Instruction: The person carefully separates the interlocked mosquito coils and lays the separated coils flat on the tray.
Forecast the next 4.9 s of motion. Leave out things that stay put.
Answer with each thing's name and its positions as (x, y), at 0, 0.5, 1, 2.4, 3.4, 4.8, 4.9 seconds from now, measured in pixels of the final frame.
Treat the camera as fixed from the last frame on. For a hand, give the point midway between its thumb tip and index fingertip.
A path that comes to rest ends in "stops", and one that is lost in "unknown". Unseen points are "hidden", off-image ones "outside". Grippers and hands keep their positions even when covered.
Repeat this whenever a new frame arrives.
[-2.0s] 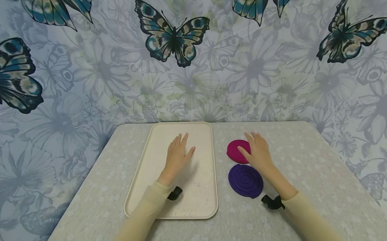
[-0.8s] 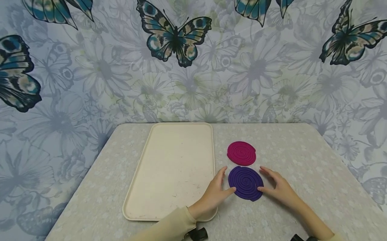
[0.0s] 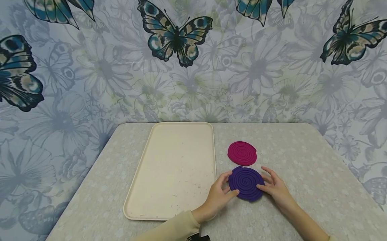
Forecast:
purple mosquito coil: (246, 183) (240, 171) (225, 146) (217, 136) (215, 137) (219, 143) (219, 144)
purple mosquito coil: (247, 183) (241, 171) (226, 146) (219, 136) (218, 138) hidden hidden
left hand: (231, 181) (219, 167) (204, 140) (212, 139) (206, 137) (203, 135) (203, 135)
right hand: (254, 176) (247, 164) (232, 140) (219, 135) (215, 132) unknown

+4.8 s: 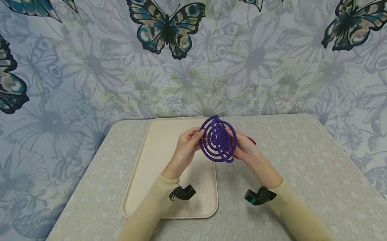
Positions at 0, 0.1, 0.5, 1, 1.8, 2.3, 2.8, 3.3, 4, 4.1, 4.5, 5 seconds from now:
purple mosquito coil: (216, 139) (216, 141) (211, 137) (212, 140) (213, 143) (213, 137) (210, 139) (211, 137) (208, 126) (207, 128) (207, 127) (207, 131)
purple mosquito coil: hidden hidden (217, 137) (218, 141) (218, 145) (221, 139) (220, 141) (220, 140) (218, 127) (219, 128) (220, 128) (220, 132)
left hand: (199, 132) (199, 132) (195, 129) (197, 131) (198, 133) (199, 134) (196, 137) (194, 136) (192, 127) (192, 127) (191, 127) (194, 130)

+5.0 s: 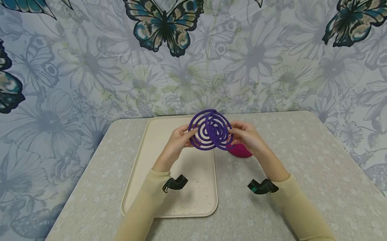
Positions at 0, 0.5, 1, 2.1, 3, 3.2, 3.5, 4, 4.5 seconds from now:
purple mosquito coil: (206, 130) (205, 136) (205, 135) (203, 126) (206, 116) (205, 118) stops
purple mosquito coil: (220, 131) (221, 137) (220, 137) (220, 127) (219, 119) stops
left hand: (193, 129) (192, 133) (193, 132) (188, 124) (189, 122) (190, 122) (188, 122) (187, 122) (190, 123)
right hand: (222, 128) (223, 130) (220, 131) (223, 124) (225, 122) (223, 123) (224, 124) (228, 121) (223, 125)

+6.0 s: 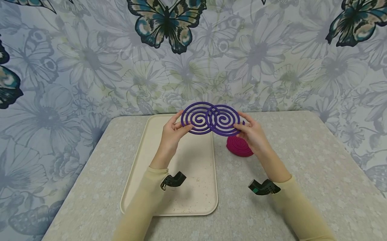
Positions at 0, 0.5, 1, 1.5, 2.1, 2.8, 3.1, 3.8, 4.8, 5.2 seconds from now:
purple mosquito coil: (199, 118) (199, 116) (195, 116) (181, 111) (172, 121) (164, 132) stops
purple mosquito coil: (224, 120) (226, 120) (227, 120) (229, 119) (229, 120) (226, 122) (222, 124) (210, 127) (194, 132) (193, 133)
left hand: (182, 118) (182, 119) (176, 117) (164, 115) (157, 123) (149, 129) (145, 130) stops
right hand: (231, 118) (231, 118) (232, 118) (234, 116) (234, 117) (231, 119) (227, 122) (214, 125) (194, 129) (197, 127)

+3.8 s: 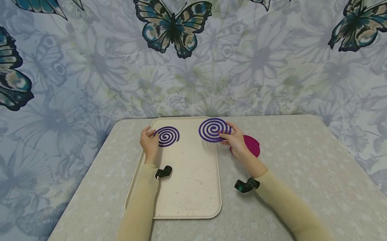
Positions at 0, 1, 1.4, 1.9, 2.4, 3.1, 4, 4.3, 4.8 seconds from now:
purple mosquito coil: (215, 130) (198, 135) stops
pink mosquito coil: (248, 146) (248, 146) (248, 146) (248, 146) (248, 146) (248, 149) (249, 152) (247, 150) (236, 138)
pink mosquito coil: (249, 146) (249, 146) (249, 146) (249, 146) (249, 146) (249, 149) (249, 152) (247, 150) (236, 138)
left hand: (149, 131) (147, 130) (148, 130) (160, 129) (200, 135) (228, 145) (230, 147) (227, 144) (220, 140)
right hand: (217, 128) (198, 132) (201, 129) (217, 130) (246, 135) (253, 143) (250, 143) (249, 140) (238, 129)

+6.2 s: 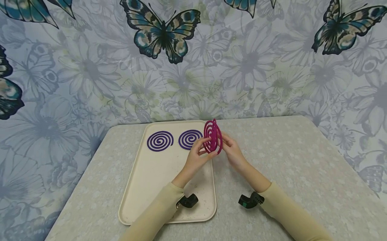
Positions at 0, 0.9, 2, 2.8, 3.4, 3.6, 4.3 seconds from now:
pink mosquito coil: (211, 137) (209, 137) (206, 138) (205, 137) stops
left hand: (209, 145) (196, 138) (192, 141) stops
right hand: (209, 137) (218, 137) (220, 136) (222, 134) (222, 134) (222, 133) (216, 139)

